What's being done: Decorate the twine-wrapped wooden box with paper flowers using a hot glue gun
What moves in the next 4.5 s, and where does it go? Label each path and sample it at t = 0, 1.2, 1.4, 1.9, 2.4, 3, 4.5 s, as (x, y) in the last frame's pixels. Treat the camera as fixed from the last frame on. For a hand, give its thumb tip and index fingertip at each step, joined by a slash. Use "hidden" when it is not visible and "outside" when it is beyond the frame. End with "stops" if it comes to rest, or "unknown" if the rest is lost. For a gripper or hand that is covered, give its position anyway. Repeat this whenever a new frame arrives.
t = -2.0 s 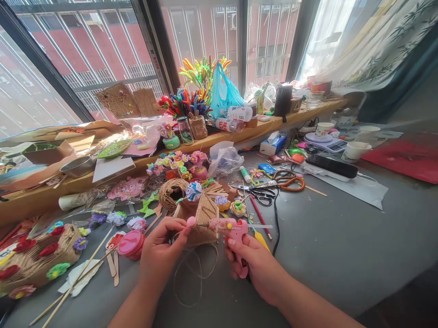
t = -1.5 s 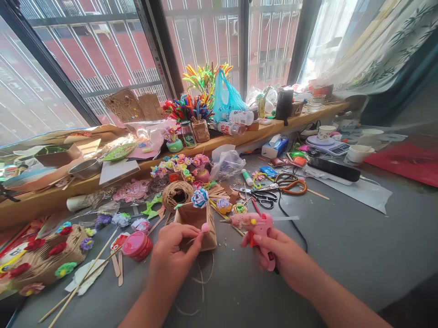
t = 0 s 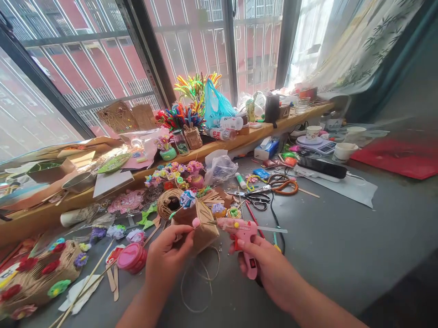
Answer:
right hand: (236, 237)/(233, 243) (230, 241)/(233, 251) (230, 241)/(234, 252) stops

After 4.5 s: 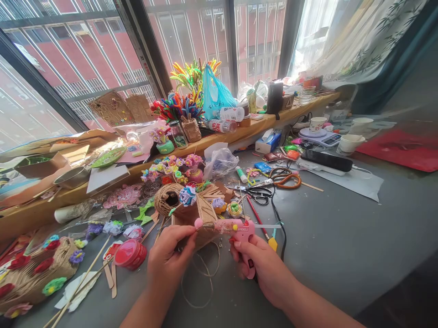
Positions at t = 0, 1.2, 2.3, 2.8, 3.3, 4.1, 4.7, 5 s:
pink hot glue gun: (241, 233) (243, 235) (242, 237) (267, 232) (312, 204) stops
twine-wrapped wooden box: (197, 224) (197, 222) (196, 223) (197, 222) (194, 233) (185, 235) stops
small pink flower bud: (198, 223) (200, 220) (201, 222) (202, 223) (205, 240) (193, 246) (196, 242) (197, 242)
left hand: (193, 236)/(196, 232) (195, 236)/(199, 233) (195, 236)/(200, 236) (196, 235)/(199, 237) (194, 248)/(197, 246) (183, 249)/(186, 248) (186, 248)/(189, 247) (186, 247)/(190, 248)
right hand: (232, 241)/(237, 249) (232, 243)/(237, 252) (230, 245)/(238, 255) (258, 242)/(255, 246) (301, 209)/(309, 215) (309, 203)/(317, 204) (215, 247)/(205, 243) (212, 248)/(198, 239)

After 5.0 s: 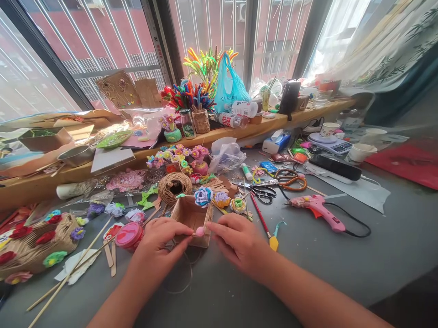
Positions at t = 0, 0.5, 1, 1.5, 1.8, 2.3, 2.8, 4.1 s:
right hand: (216, 238)/(204, 228) (220, 240)/(209, 235) (215, 243)/(202, 236) (230, 218)/(233, 227) (222, 233)/(218, 236) (217, 235)/(217, 241) (219, 228)/(211, 227) (216, 242)/(211, 247)

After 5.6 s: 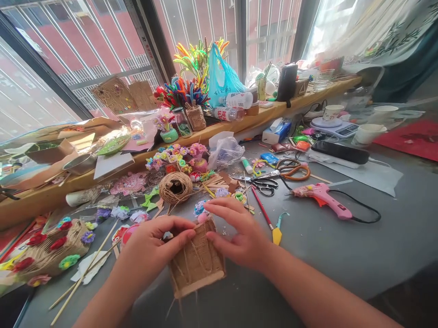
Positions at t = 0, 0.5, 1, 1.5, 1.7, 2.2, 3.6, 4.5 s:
twine-wrapped wooden box: (196, 258) (200, 262) (201, 266) (201, 267) (201, 268) (199, 268) (185, 225) (185, 226)
small pink flower bud: (203, 218) (207, 224) (208, 226) (208, 228) (208, 228) hidden (206, 217) (200, 224)
left hand: (195, 231)/(194, 231) (199, 236)/(199, 238) (200, 240)/(201, 239) (202, 241)/(203, 244) (205, 241)/(202, 245) (207, 235)/(204, 244) (190, 233)/(194, 236) (184, 238)/(188, 239)
right hand: (210, 235)/(202, 208) (213, 238)/(203, 226) (216, 243)/(200, 218) (214, 243)/(202, 231) (214, 243)/(202, 231) (213, 242)/(202, 229) (248, 218)/(240, 211) (242, 221)/(231, 209)

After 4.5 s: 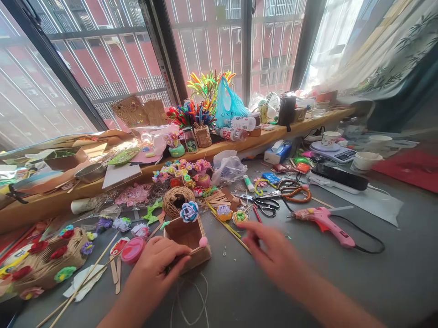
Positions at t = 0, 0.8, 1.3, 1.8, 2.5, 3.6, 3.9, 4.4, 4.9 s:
pink hot glue gun: (323, 219) (323, 219) (336, 223) (351, 228) (257, 234) (251, 241) stops
twine-wrapped wooden box: (188, 242) (187, 243) (189, 245) (189, 246) (209, 245) (212, 247) stops
small pink flower bud: (203, 241) (204, 244) (206, 240) (208, 240) (207, 208) (209, 211) stops
left hand: (187, 255)/(191, 256) (188, 257)/(191, 258) (193, 256)/(195, 254) (188, 258)/(197, 254) (198, 228)/(197, 227) (196, 234)/(197, 237) stops

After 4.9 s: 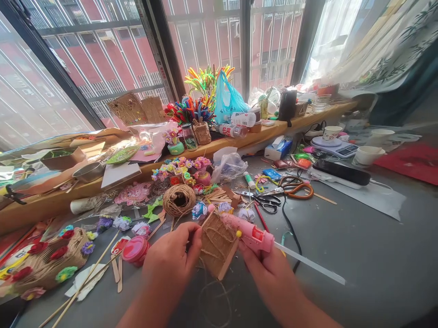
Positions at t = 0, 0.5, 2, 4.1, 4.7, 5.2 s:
pink hot glue gun: (254, 237) (251, 242) (247, 252) (322, 215) (320, 220) (320, 220)
twine-wrapped wooden box: (214, 244) (214, 244) (217, 244) (221, 250) (219, 256) (217, 257)
small pink flower bud: (211, 208) (211, 208) (212, 209) (221, 212) (224, 216) (226, 218)
left hand: (198, 234)/(199, 234) (198, 233)/(200, 232) (198, 233)/(200, 232) (204, 242)/(207, 248) (206, 243)/(211, 251) (207, 245)/(212, 254)
right hand: (237, 240)/(227, 223) (233, 245)/(222, 230) (229, 254)/(217, 234) (313, 210)/(325, 221) (233, 239)/(222, 218) (235, 239)/(226, 220)

